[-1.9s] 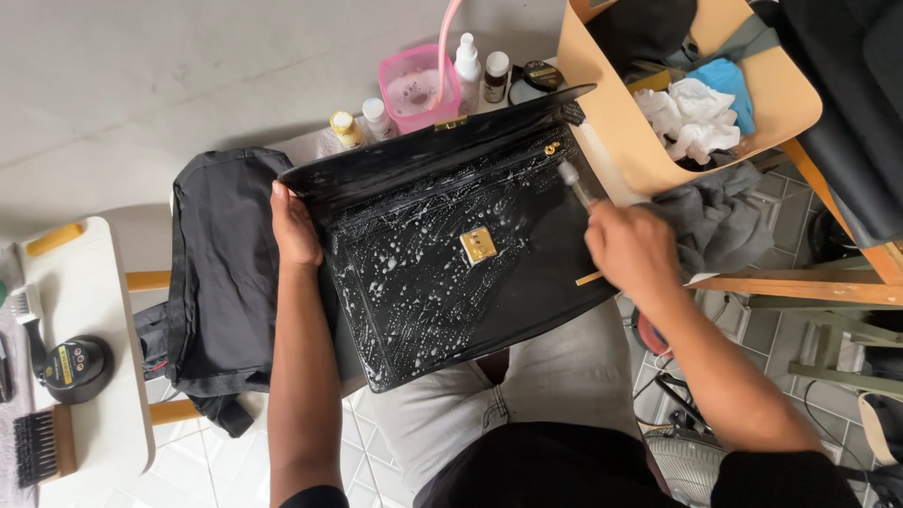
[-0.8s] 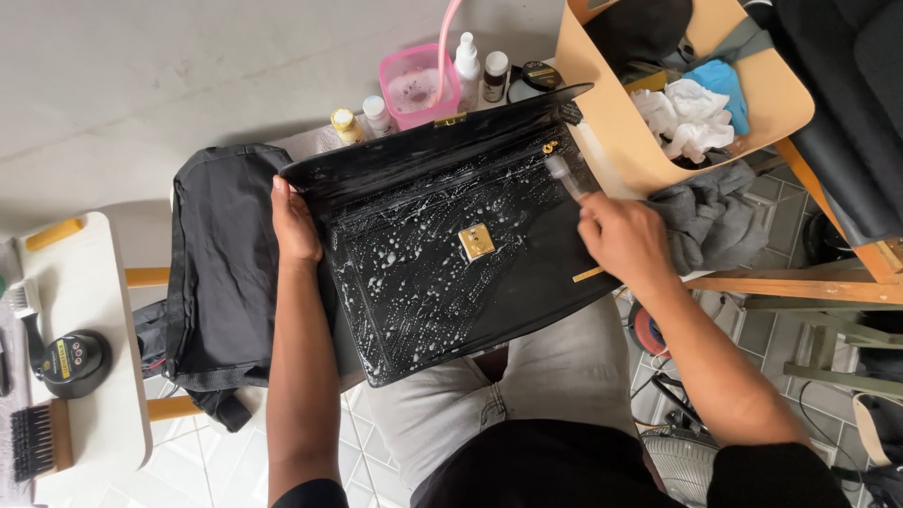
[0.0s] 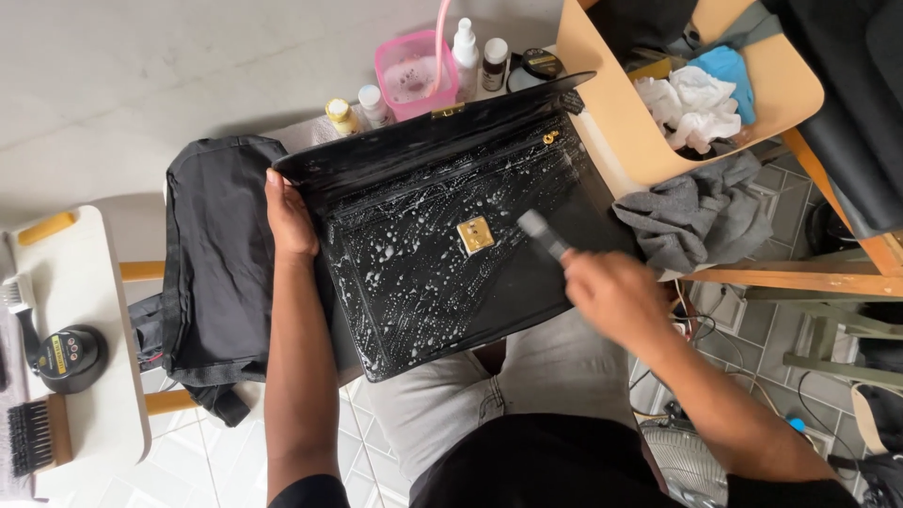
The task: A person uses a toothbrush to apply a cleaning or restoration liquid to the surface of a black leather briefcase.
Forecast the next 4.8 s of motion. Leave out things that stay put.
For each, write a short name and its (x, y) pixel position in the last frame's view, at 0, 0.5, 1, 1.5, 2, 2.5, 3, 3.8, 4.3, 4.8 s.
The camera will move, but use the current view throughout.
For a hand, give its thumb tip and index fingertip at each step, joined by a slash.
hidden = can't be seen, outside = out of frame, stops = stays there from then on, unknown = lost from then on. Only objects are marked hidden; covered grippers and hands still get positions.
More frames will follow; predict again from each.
gray and white toothbrush: (555, 246) (616, 204) (595, 209) (538, 245) (521, 250) (559, 266) (504, 334) (415, 64) (439, 68) (548, 264)
left hand: (266, 170)/(307, 151) (264, 169)/(307, 149) (263, 169)/(304, 151) (263, 168)/(305, 150) (264, 167)/(307, 151) (265, 170)/(307, 152) (263, 172)/(303, 153) (278, 183)/(319, 170) (281, 177)/(301, 176) (268, 173)/(308, 153)
right hand: (574, 271)/(578, 279) (623, 225)/(628, 225) (607, 231)/(611, 235) (554, 262)/(560, 274) (542, 269)/(540, 275) (571, 293)/(567, 293) (533, 353)/(531, 357) (459, 66)/(455, 81) (463, 55)/(459, 70) (571, 281)/(557, 270)

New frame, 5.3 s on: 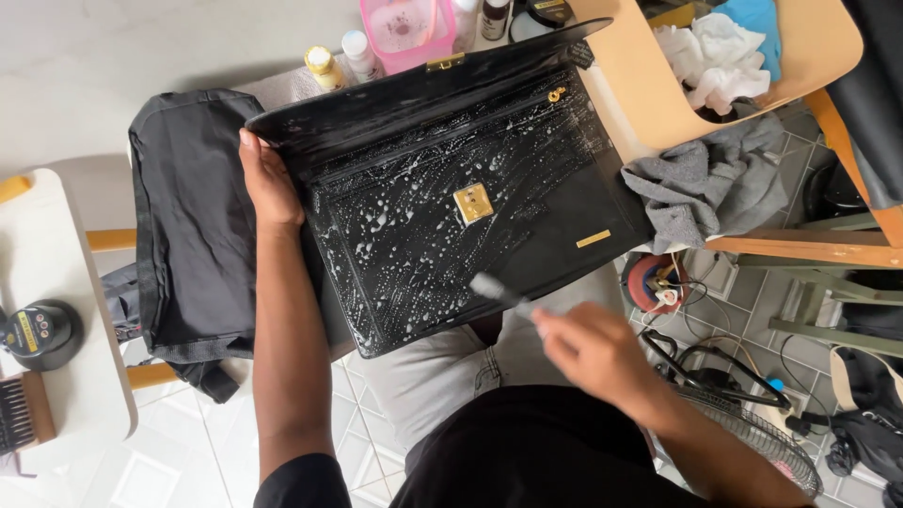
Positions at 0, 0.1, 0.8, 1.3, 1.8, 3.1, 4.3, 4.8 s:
gray and white toothbrush: (521, 305) (549, 269) (532, 306) (542, 295) (528, 297) (599, 205) (570, 231) (606, 206)
right hand: (547, 325)/(539, 325) (569, 294)/(559, 293) (557, 330)/(551, 333) (573, 316)/(566, 319) (555, 320)/(546, 323) (616, 232)/(616, 234) (592, 255)/(588, 250) (618, 231)/(619, 234)

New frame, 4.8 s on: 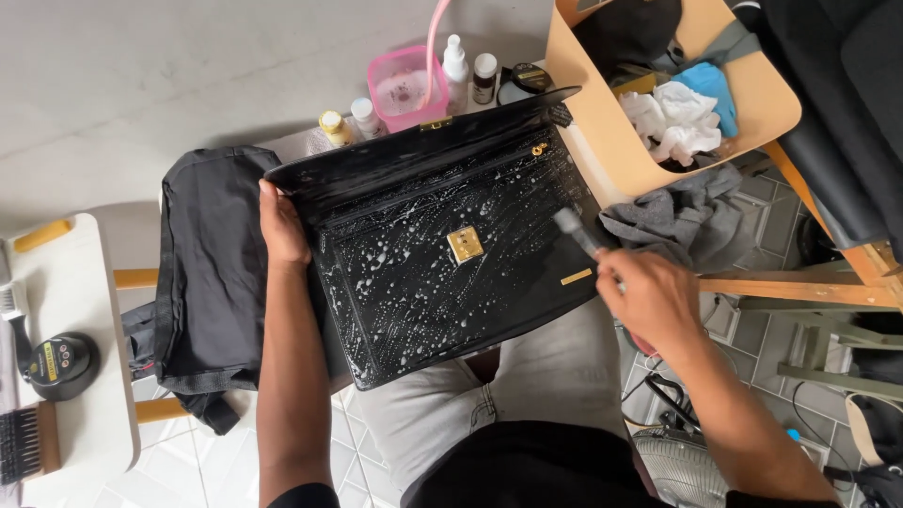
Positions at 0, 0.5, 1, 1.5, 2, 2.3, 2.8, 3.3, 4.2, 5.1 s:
gray and white toothbrush: (590, 246) (600, 226) (581, 182) (533, 297) (594, 274) (583, 281) (433, 88) (430, 79) (585, 286) (618, 238)
left hand: (261, 182)/(304, 164) (260, 182)/(303, 163) (257, 180)/(300, 161) (259, 182)/(303, 161) (259, 178)/(304, 157) (256, 178)/(299, 157) (273, 194)/(307, 177) (277, 190)/(289, 199) (259, 182)/(306, 167) (257, 185)/(299, 169)
right hand: (602, 268)/(604, 271) (612, 250)/(614, 248) (593, 204)/(593, 201) (556, 323)/(549, 324) (608, 298)/(608, 306) (599, 307)/(598, 311) (454, 96)/(451, 94) (446, 79)/(435, 81) (603, 309)/(600, 312) (630, 261)/(628, 261)

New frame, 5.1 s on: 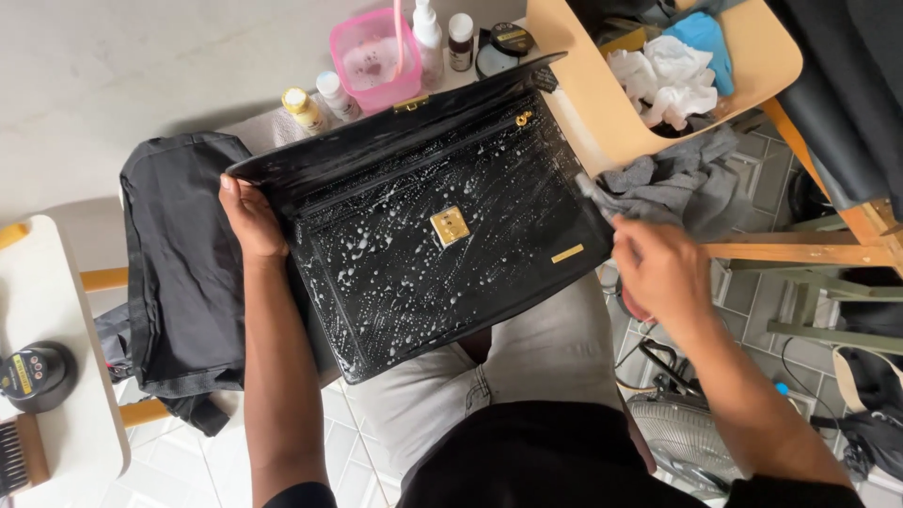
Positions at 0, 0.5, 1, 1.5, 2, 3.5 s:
gray and white toothbrush: (607, 210) (612, 220) (593, 256) (591, 271) (563, 279) (624, 271)
right hand: (620, 234)/(618, 233) (625, 248)/(620, 242) (616, 283)/(606, 283) (614, 301)/(606, 303) (582, 303)/(575, 301) (640, 297)/(635, 285)

